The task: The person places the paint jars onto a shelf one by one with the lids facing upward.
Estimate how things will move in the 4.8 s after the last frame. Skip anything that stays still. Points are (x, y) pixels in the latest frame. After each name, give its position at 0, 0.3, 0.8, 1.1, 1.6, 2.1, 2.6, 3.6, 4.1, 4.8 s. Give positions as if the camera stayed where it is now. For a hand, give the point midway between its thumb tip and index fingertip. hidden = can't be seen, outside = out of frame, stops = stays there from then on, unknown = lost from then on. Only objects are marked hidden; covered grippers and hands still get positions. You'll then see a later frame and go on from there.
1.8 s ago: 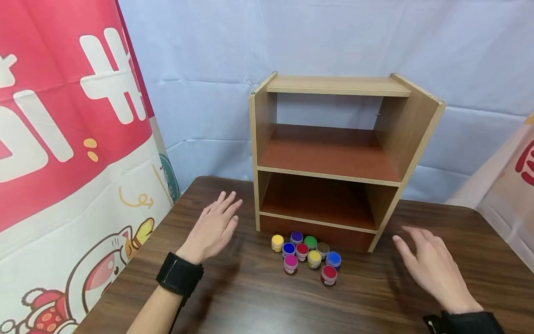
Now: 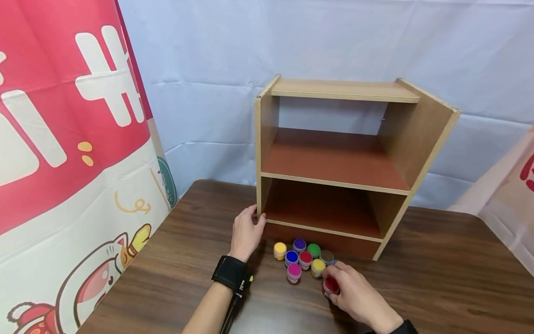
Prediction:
red paint jar: (331, 287) (331, 285) (325, 256) (310, 227) (287, 184) (279, 172) (275, 165) stops
right hand: (331, 287) (330, 286) (324, 257) (309, 227) (287, 185) (280, 173) stops

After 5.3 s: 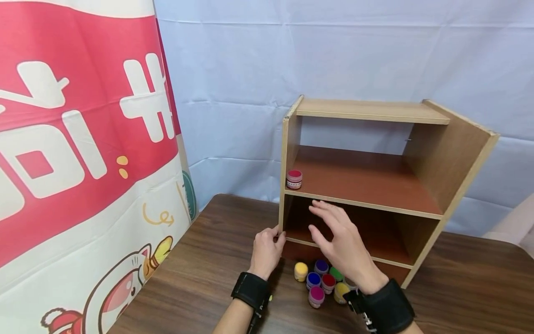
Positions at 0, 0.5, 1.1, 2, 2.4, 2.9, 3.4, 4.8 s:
magenta paint jar: (316, 297) (316, 297) (317, 300) (317, 302) (317, 301) (317, 302) (317, 287) (326, 202)
right hand: (316, 219) (317, 279) (316, 301) (315, 304) (315, 303) (314, 303) (316, 290) (326, 203)

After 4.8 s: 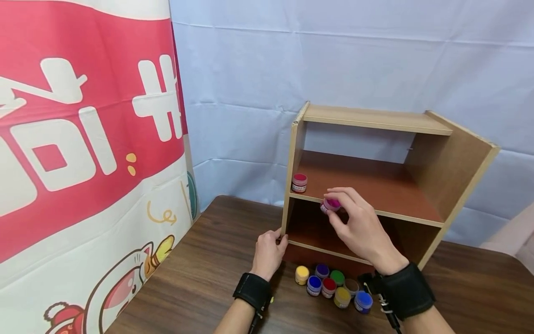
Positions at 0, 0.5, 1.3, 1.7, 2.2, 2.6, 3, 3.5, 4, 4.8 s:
magenta paint jar: (331, 205) (331, 196) (329, 192) stops
right hand: (331, 206) (333, 194) (332, 188) (331, 187) (331, 187) (331, 187) (339, 188) (328, 225) (307, 264) (298, 277)

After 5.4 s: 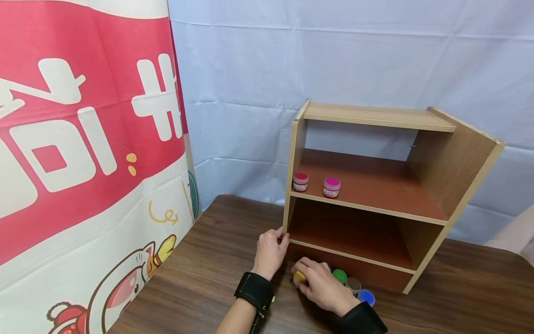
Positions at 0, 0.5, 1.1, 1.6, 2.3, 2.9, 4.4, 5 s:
yellow paint jar: (299, 277) (299, 278) (301, 273) (315, 254) (351, 223) (365, 204) (361, 194) (361, 194)
right hand: (299, 280) (299, 280) (301, 274) (315, 253) (353, 220) (367, 201) (365, 192) (365, 192)

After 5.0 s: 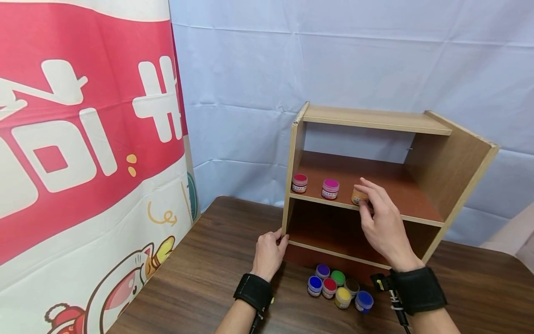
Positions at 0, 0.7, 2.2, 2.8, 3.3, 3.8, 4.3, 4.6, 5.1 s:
dark blue paint jar: (315, 285) (315, 285) (315, 285) (315, 286) (315, 285) (315, 285) (314, 285) (314, 283) (324, 272)
right hand: (363, 194) (372, 195) (318, 278) (317, 286) (317, 286) (317, 285) (316, 286) (315, 283) (326, 270)

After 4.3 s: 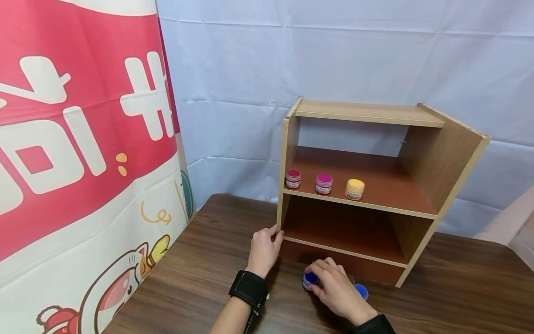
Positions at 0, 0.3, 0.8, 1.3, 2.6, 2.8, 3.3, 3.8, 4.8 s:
dark blue paint jar: (310, 280) (309, 278) (318, 267) (342, 249) (390, 200) (389, 199) (385, 196) stops
right hand: (311, 281) (310, 278) (321, 266) (345, 247) (394, 198) (392, 196) (390, 192) (390, 191) (393, 189)

